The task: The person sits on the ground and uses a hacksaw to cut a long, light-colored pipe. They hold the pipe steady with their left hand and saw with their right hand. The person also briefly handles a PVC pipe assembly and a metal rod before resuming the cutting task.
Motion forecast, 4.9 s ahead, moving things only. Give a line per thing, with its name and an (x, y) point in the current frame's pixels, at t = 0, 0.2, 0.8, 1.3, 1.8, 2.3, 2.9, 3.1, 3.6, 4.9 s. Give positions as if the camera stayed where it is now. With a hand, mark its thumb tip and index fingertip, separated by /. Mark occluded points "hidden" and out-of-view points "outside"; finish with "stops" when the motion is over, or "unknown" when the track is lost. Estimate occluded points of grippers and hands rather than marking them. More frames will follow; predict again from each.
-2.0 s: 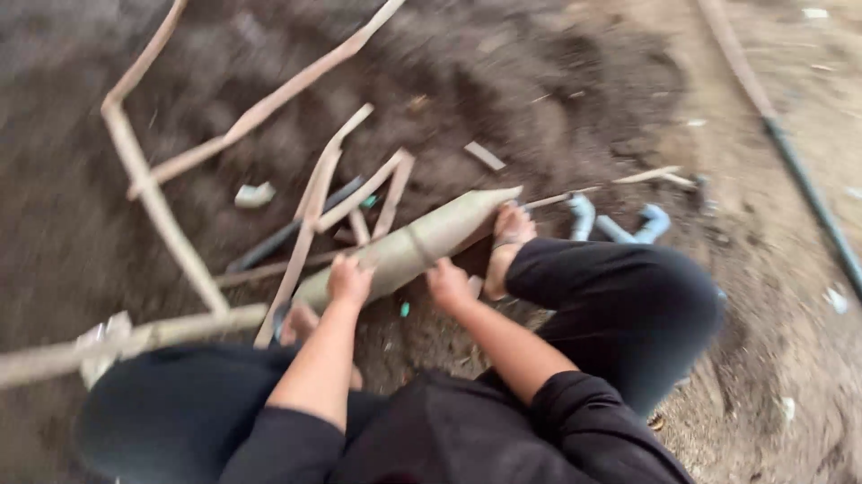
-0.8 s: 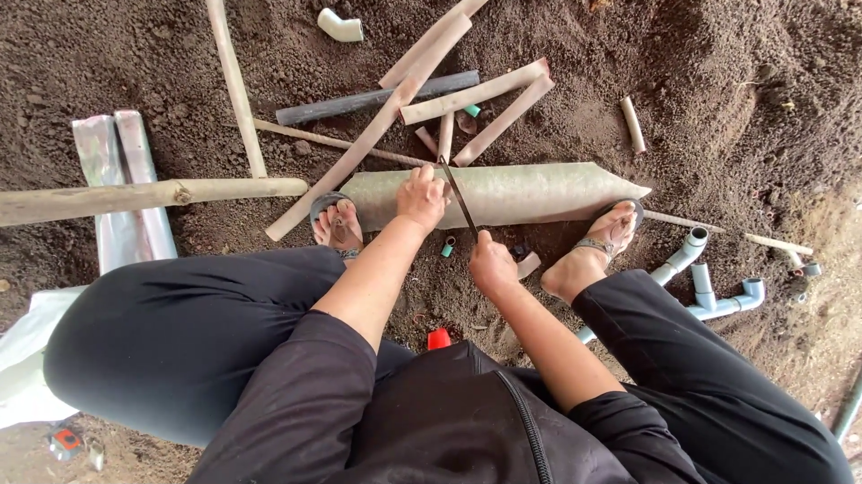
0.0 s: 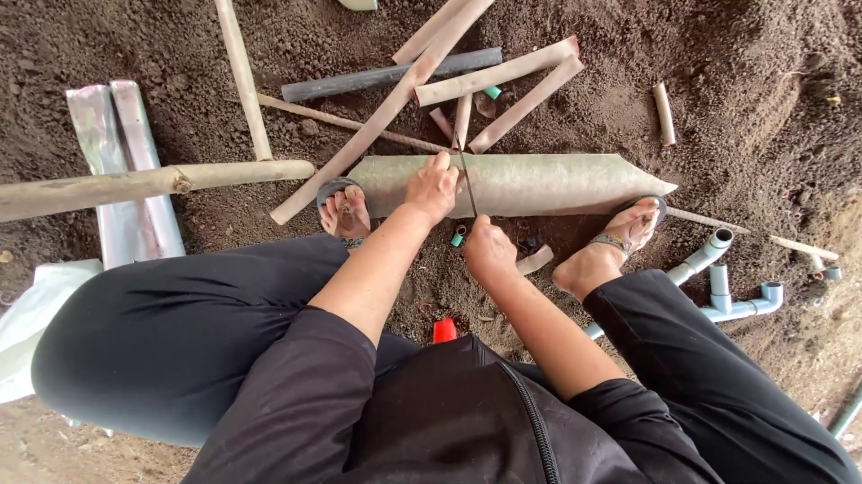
hacksaw blade: (467, 180) (465, 179) (467, 178) (461, 172) (460, 168) (469, 205) (460, 185) (467, 208) (467, 216) (464, 240)
left hand: (461, 189)/(450, 179) (460, 190)/(448, 181) (457, 185)/(449, 183) (456, 188)/(447, 186) (459, 190)/(448, 185) (459, 198)/(445, 191) stops
right hand: (480, 237)/(481, 236) (480, 235)/(481, 234) (481, 230)/(481, 230) (470, 218)/(473, 215) (468, 220)/(471, 218) (484, 265)/(486, 265) (469, 225)/(471, 222) (478, 268)/(482, 264) (474, 272)/(479, 267) (474, 288)/(480, 281)

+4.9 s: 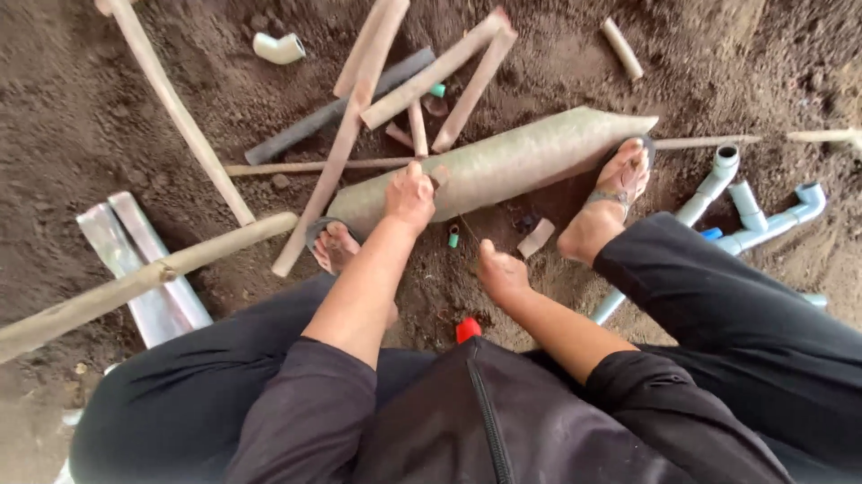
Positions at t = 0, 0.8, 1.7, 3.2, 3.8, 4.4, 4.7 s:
hacksaw blade: (461, 219) (472, 183) (445, 190) (446, 199) (428, 171) (435, 181) (431, 180)
right hand: (484, 263)/(488, 254) (484, 232)/(495, 235) (478, 243)/(480, 243) (473, 249)/(475, 242) (449, 211)/(452, 206) (452, 213)/(454, 205) (457, 223)/(457, 216)

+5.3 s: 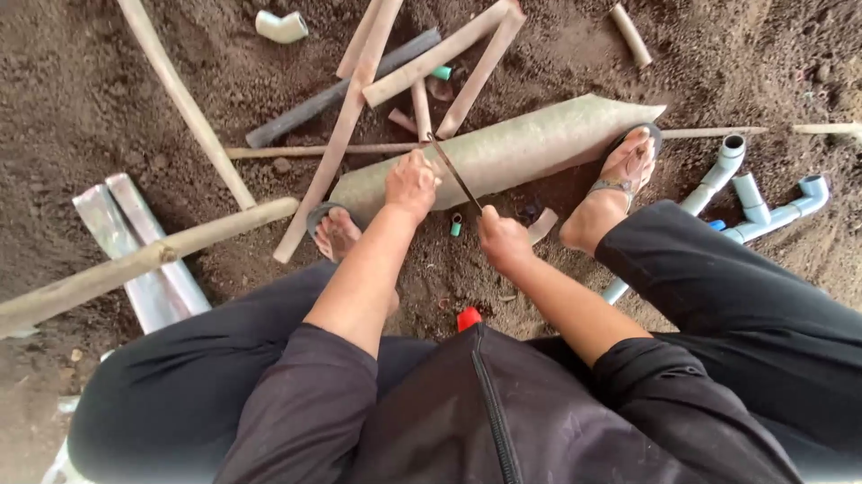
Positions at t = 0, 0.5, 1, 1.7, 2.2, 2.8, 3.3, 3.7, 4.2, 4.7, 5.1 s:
hacksaw blade: (455, 173) (450, 180) (444, 181) (444, 183) (438, 173) (460, 189) (449, 181) (448, 192) (444, 175) stops
right hand: (476, 223)/(488, 226) (473, 229)/(479, 232) (474, 234)/(476, 231) (461, 220)/(462, 213) (451, 208)/(453, 196) (480, 236)/(490, 234) (470, 227)/(480, 231) (470, 231)/(471, 231) (474, 221)/(475, 221) (468, 208)/(469, 206) (468, 211)/(469, 213)

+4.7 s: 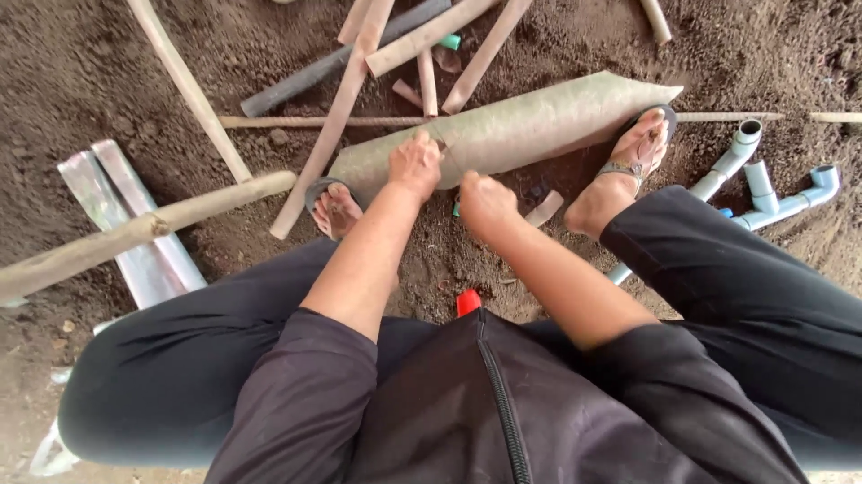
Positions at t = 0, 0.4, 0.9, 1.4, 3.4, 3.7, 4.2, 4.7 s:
hacksaw blade: (451, 157) (445, 157) (440, 150) (451, 156) (449, 173) (446, 178) stops
short brownish pipe piece: (443, 145) (437, 150) (433, 151) (432, 158) (450, 166) (446, 170) (435, 176) (436, 180)
left hand: (440, 157)/(427, 160) (435, 156)/(424, 161) (431, 159)/(420, 162) (435, 169)/(424, 161) (436, 178)/(434, 182) (432, 181)/(429, 182) stops
right hand: (473, 194)/(474, 192) (473, 198)/(474, 199) (456, 190)/(460, 181) (477, 203)/(482, 205) (474, 219)/(476, 217) (474, 219)/(473, 218) (470, 215)/(469, 214) (468, 211)/(467, 211)

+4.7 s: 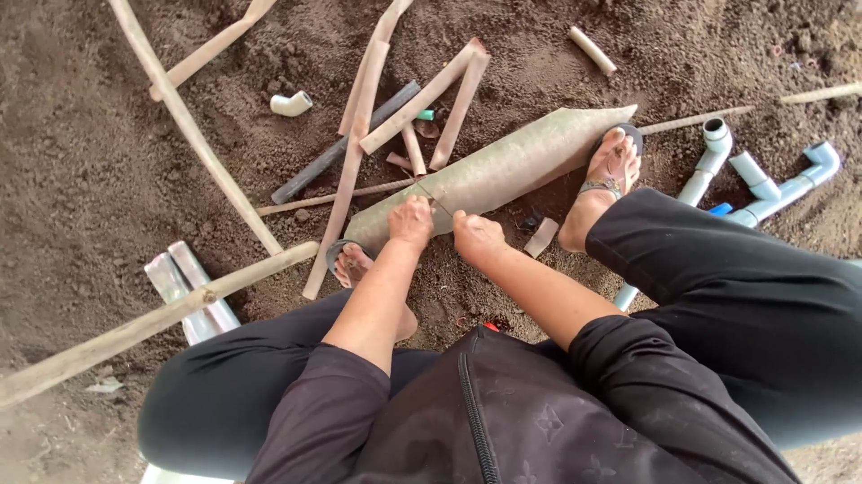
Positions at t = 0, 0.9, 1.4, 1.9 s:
right hand: (466, 229)/(465, 229) (466, 231)/(466, 228) (471, 239)/(472, 236) (473, 250)/(475, 243)

